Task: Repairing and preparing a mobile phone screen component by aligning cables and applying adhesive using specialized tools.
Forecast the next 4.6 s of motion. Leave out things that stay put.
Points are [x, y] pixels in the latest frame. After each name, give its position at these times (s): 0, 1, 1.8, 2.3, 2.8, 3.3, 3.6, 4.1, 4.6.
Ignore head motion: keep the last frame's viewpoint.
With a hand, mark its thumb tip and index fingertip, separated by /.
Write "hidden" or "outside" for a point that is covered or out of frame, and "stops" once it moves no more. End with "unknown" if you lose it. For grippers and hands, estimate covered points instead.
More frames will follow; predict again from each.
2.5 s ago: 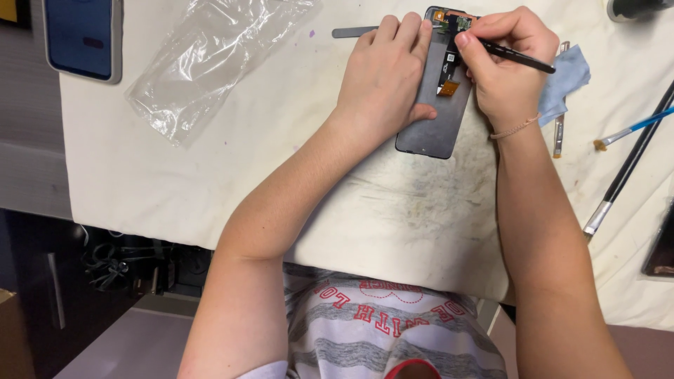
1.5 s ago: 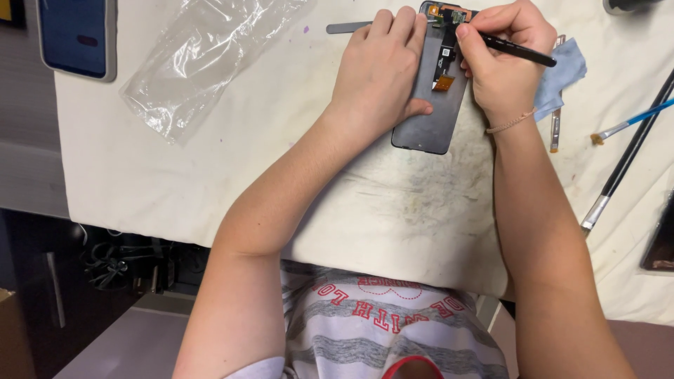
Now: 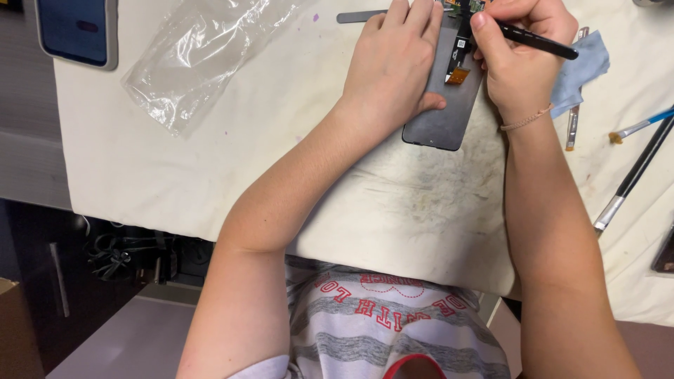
black tweezers: [524, 37] [529, 36] [536, 35] [550, 27] [524, 26] [517, 29] stops
right hand: [480, 8]/[490, 19] [483, 8]/[505, 20] [493, 3]/[514, 16] outside outside/[509, 9] [484, 1]/[503, 14] [481, 3]/[499, 18] [482, 2]/[501, 15] [479, 6]/[497, 17]

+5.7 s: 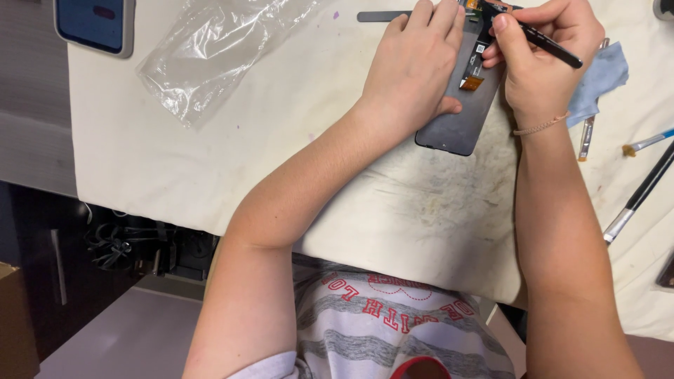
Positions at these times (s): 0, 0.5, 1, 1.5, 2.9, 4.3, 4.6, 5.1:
black tweezers: [532, 35] [535, 36] [536, 40] [531, 37] [535, 37] [572, 33] [571, 26] [570, 49]
left hand: [458, 110]/[450, 10] [459, 110]/[452, 9] [457, 112]/[456, 7] [457, 111]/[452, 9] [458, 112]/[452, 10] [460, 112]/outside [461, 107]/[489, 19] [472, 137]/[484, 25]
right hand: [501, 11]/[521, 21] [502, 11]/[522, 23] [504, 11]/[525, 23] [499, 14]/[522, 23] [508, 9]/[528, 21] outside outside/[549, 5] [534, 19]/[548, 30]

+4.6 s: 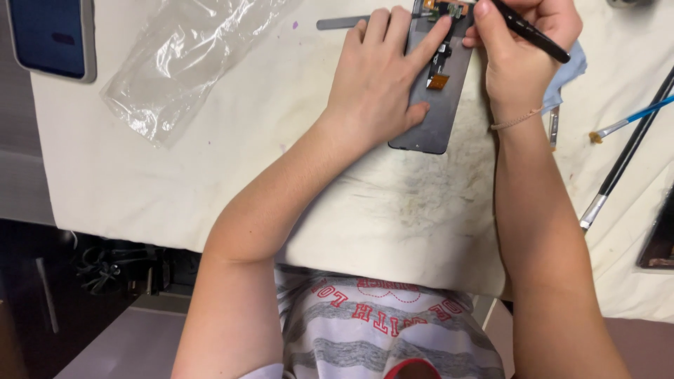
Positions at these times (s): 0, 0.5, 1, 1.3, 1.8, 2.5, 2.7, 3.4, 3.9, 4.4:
black tweezers: [521, 26] [524, 47] [517, 45] stops
left hand: [428, 110]/[443, 24] [442, 138]/[440, 30] [436, 142]/[440, 29] stops
right hand: [480, 3]/[499, 7] [486, 21]/[501, 31] [479, 22]/[495, 32] [479, 23]/[497, 31] [480, 20]/[496, 26] [478, 21]/[494, 25] [479, 20]/[494, 27] [479, 21]/[493, 32] [476, 22]/[487, 30] [477, 21]/[487, 27]

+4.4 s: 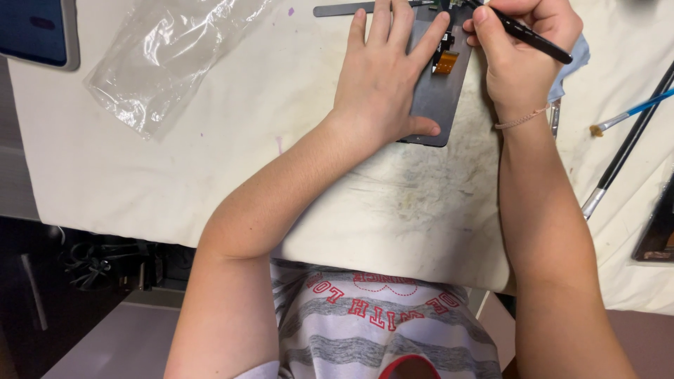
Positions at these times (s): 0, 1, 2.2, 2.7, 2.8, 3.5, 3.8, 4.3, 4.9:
right hand: [481, 2]/[490, 9] outside/[489, 10] [476, 0]/[482, 15] [478, 2]/[486, 15] [479, 2]/[486, 15] [477, 3]/[488, 12] [473, 5]/[485, 15] [479, 2]/[503, 10] [482, 9]/[530, 0]

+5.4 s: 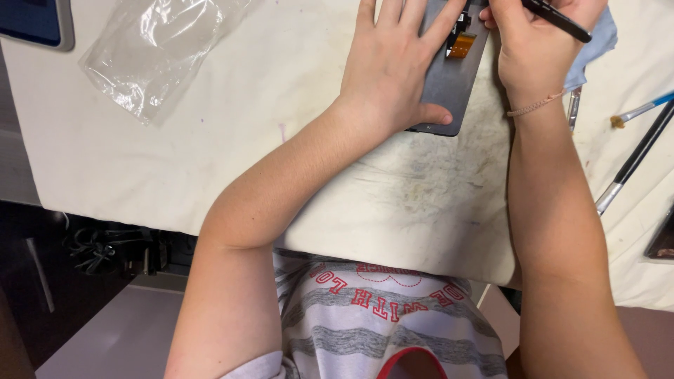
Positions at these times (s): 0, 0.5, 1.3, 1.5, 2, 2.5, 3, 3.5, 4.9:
black tweezers: [538, 7] [541, 9] [541, 10] [540, 9] [541, 10] [564, 31] outside outside outside
small clear-handled brush: [576, 98] [576, 98] [576, 98] [576, 98] [576, 98] [576, 98] [576, 98] [584, 101] [497, 84]
left hand: [447, 121]/outside [446, 122]/outside [445, 119]/outside [446, 121]/outside [446, 121]/outside [444, 123]/outside [449, 114]/outside [392, 50]/outside [379, 165]/[427, 93]
right hand: outside outside outside outside outside outside/[541, 1] outside [572, 113]/[577, 122] [463, 67]/[467, 68]

